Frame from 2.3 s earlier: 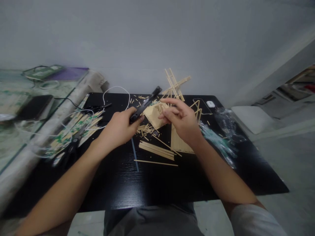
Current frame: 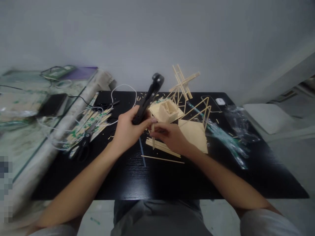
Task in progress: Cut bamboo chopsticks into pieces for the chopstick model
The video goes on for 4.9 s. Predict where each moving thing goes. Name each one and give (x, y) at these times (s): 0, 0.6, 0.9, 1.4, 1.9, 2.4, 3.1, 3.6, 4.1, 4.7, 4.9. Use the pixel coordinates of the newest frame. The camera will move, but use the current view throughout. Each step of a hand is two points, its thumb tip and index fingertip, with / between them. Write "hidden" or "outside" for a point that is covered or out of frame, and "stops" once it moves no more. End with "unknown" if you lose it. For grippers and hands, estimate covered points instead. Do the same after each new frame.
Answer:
black pruning shears: (148, 100) (140, 122) (135, 120) (126, 131) (130, 134) (132, 136) (128, 118) (148, 131) (149, 135) (142, 125) (142, 124)
bamboo chopstick: (153, 134) (147, 137) (147, 138) (145, 138) (147, 142) (148, 142) (158, 144) (166, 145) (167, 155) (173, 148) (170, 147)
short cut bamboo stick: (154, 136) (149, 139) (148, 140) (147, 140) (149, 143) (149, 144) (166, 129) hidden hidden hidden hidden
left hand: (154, 118)/(149, 117) (148, 135)/(146, 134) (146, 133)/(144, 133) (122, 140)/(126, 126) (120, 143)/(122, 128) (116, 146)/(119, 136) (124, 126)/(124, 121) (148, 135)/(141, 140) (150, 138)/(142, 146) (142, 127)/(134, 133) (141, 126)/(136, 136)
right hand: (149, 133)/(149, 133) (145, 144)/(147, 148) (145, 143)/(145, 146) (143, 143)/(143, 146) (143, 143)/(144, 145) (143, 143)/(143, 144) (164, 131)/(166, 134) (163, 132)/(162, 130) (157, 144)/(155, 132) (161, 135)/(158, 125) (160, 134)/(156, 123)

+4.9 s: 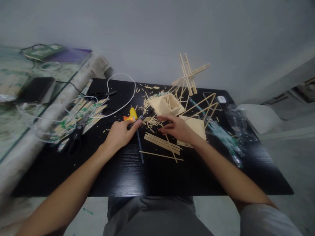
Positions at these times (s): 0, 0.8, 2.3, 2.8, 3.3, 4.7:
black pruning shears: (141, 119) (140, 121) (145, 122) (150, 126) (153, 130) (154, 132)
bamboo chopstick: (170, 144) (163, 141) hidden hidden hidden hidden
bamboo chopstick: (161, 156) (161, 156) (166, 133) (171, 135) (171, 138) (171, 140)
left hand: (141, 121)/(134, 130) (143, 123)/(135, 133) (143, 126)/(140, 127) (147, 130)/(141, 131) (150, 135)/(146, 130) (152, 137)/(147, 135)
right hand: (160, 130)/(157, 118) (154, 134)/(153, 134) (161, 130)/(158, 131) (161, 131)/(160, 132) (162, 131)/(163, 133) (164, 131)/(165, 140)

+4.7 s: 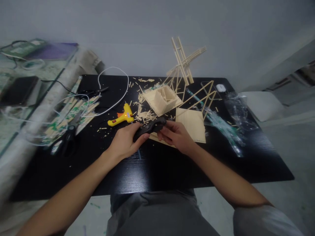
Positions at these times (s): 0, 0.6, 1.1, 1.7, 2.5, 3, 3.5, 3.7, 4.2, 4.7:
black pruning shears: (150, 127) (151, 126) (151, 125) (150, 126) (142, 117) (108, 105) (87, 97) (90, 98) (136, 110) (128, 119)
bamboo chopstick: (167, 135) (167, 135) (171, 138) (171, 139) (172, 142) (151, 118) (140, 122) (132, 129) (141, 131) (142, 136)
short cut bamboo stick: hidden hidden hidden hidden hidden (165, 125) (165, 124) (168, 122) (144, 133) (143, 137)
left hand: (148, 133)/(144, 131) (148, 133)/(139, 136) (147, 133)/(145, 129) (147, 133)/(145, 129) (142, 121)/(142, 137) (124, 112)/(132, 115) (116, 106)/(115, 112) (118, 109)/(115, 114) (142, 120)/(135, 120) (140, 129)/(137, 126)
right hand: (159, 126)/(162, 135) (159, 125)/(157, 132) (159, 125)/(158, 136) (159, 125)/(159, 135) (161, 123)/(156, 120) (177, 114)/(178, 120) (173, 128)/(168, 124) (171, 125)/(165, 124) (141, 135)/(138, 135) (141, 139)/(139, 140)

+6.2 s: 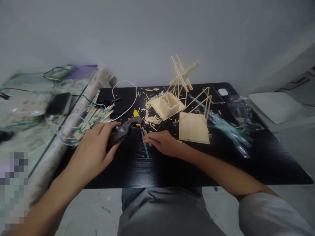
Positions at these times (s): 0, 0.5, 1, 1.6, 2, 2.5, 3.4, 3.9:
black pruning shears: (123, 131) (134, 134) (135, 135) (143, 123) (153, 128) (150, 130) (145, 121) (154, 128)
bamboo chopstick: (146, 136) (148, 139) (149, 140) (166, 140) (171, 147) (175, 152) (173, 146) (170, 147)
short cut bamboo stick: (148, 138) (150, 141) (150, 142) (168, 125) hidden hidden hidden hidden
left hand: (119, 140)/(120, 126) (125, 143)/(125, 129) (115, 144)/(122, 136) (146, 127)/(142, 127) (153, 130)/(146, 139) (152, 131)/(141, 140) (147, 125)/(147, 135) (153, 133)/(147, 128)
right hand: (144, 141)/(143, 144) (144, 141)/(145, 143) (143, 141)/(144, 143) (173, 130)/(172, 129) (166, 134)/(162, 119) (163, 137)/(159, 124) (161, 135)/(163, 130) (158, 132)/(161, 129)

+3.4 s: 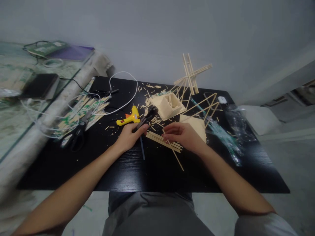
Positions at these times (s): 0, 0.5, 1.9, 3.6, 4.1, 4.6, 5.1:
black pruning shears: (145, 119) (154, 128) (146, 119) (148, 124) (141, 116) stops
bamboo chopstick: (173, 150) (171, 151) (148, 145) hidden hidden hidden hidden
left hand: (147, 124)/(145, 134) (152, 133)/(145, 127) (146, 120)/(147, 136) (148, 132)/(145, 132) (146, 124)/(141, 131) stops
right hand: (162, 137)/(163, 131) (160, 134)/(162, 130) (164, 131)/(170, 132) (180, 169)/(181, 167) (176, 135)/(174, 133) (166, 143)/(163, 144) (162, 144)/(160, 138)

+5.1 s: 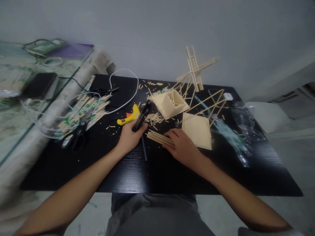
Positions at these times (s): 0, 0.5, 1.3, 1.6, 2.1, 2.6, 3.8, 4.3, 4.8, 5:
right hand: (164, 144)/(163, 137) (156, 148)/(155, 131) (159, 147)/(157, 145) (159, 146)/(158, 146) (159, 145)/(159, 144) (162, 143)/(160, 144) stops

